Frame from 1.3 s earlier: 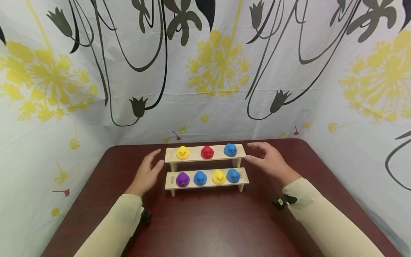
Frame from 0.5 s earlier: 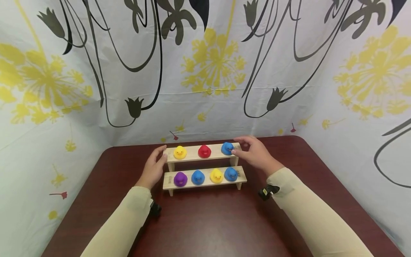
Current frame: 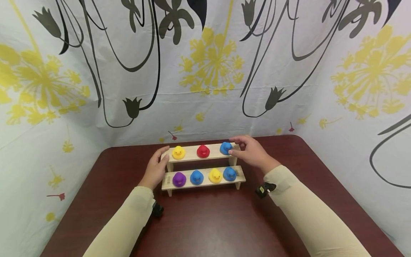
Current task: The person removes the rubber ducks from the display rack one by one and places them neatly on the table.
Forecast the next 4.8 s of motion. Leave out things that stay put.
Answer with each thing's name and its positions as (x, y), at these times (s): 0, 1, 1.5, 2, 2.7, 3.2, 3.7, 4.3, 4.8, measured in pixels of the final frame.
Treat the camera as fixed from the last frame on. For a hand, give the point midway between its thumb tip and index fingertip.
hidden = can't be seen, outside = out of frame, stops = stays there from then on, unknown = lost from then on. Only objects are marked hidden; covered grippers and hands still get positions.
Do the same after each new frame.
blue rubber duck: (226, 148) (226, 149) (230, 153) (235, 160) (238, 176) (238, 186) (237, 191) (235, 196) (235, 197)
right hand: (233, 146) (230, 149) (234, 154) (240, 162) (242, 177) (242, 187) (240, 192) (238, 197) (238, 199)

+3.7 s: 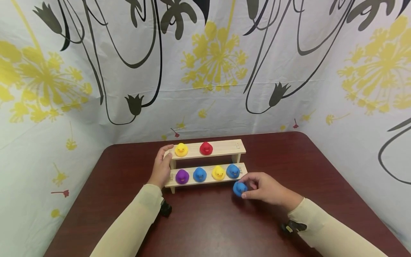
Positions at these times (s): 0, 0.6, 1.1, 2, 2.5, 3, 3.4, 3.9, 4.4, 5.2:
right hand: (244, 190) (242, 195) (241, 197) (243, 198) (241, 193) (239, 173) (228, 162) (216, 152) (212, 148) (208, 147)

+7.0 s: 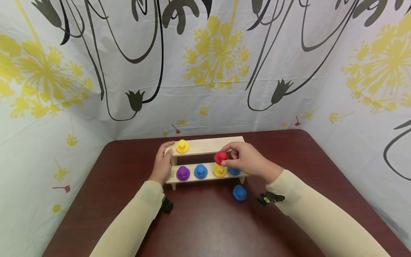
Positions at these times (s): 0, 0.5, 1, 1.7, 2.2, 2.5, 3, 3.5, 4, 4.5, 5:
red rubber duck: (222, 158) (224, 164) (226, 170) (227, 180) (227, 186) (227, 190) (225, 193) stops
right hand: (224, 159) (228, 165) (229, 171) (230, 181) (230, 187) (229, 191) (228, 194) (228, 195) (227, 196) (227, 196) (227, 191)

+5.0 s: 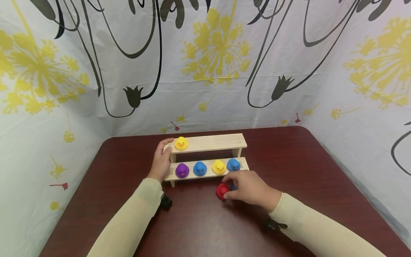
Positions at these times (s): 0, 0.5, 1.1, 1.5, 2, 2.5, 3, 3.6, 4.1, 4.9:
yellow rubber duck: (181, 143) (181, 143) (181, 143) (181, 143) (181, 143) (181, 143) (181, 143) (182, 143) (184, 144) (196, 170)
right hand: (227, 189) (241, 152) (241, 138) (236, 139) stops

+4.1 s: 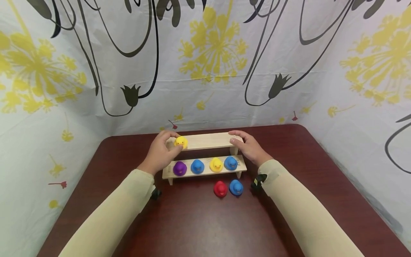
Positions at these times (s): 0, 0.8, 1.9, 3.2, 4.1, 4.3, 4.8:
yellow rubber duck: (181, 143) (194, 168) (203, 188) stops
left hand: (185, 142) (198, 168) (208, 188) (209, 191) (197, 173) (191, 167) (184, 166)

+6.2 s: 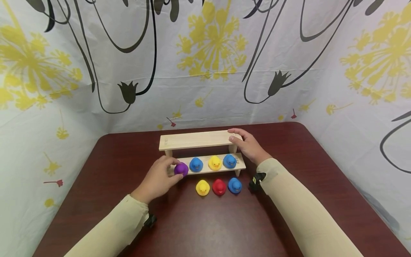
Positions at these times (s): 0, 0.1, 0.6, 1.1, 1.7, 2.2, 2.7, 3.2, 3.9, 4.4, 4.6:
purple rubber duck: (181, 169) (182, 170) (183, 175) (184, 180) (185, 186) (184, 188) stops
left hand: (186, 171) (186, 172) (188, 177) (188, 181) (190, 187) (189, 189) (189, 190) (189, 190) (188, 193) (188, 192) (188, 190)

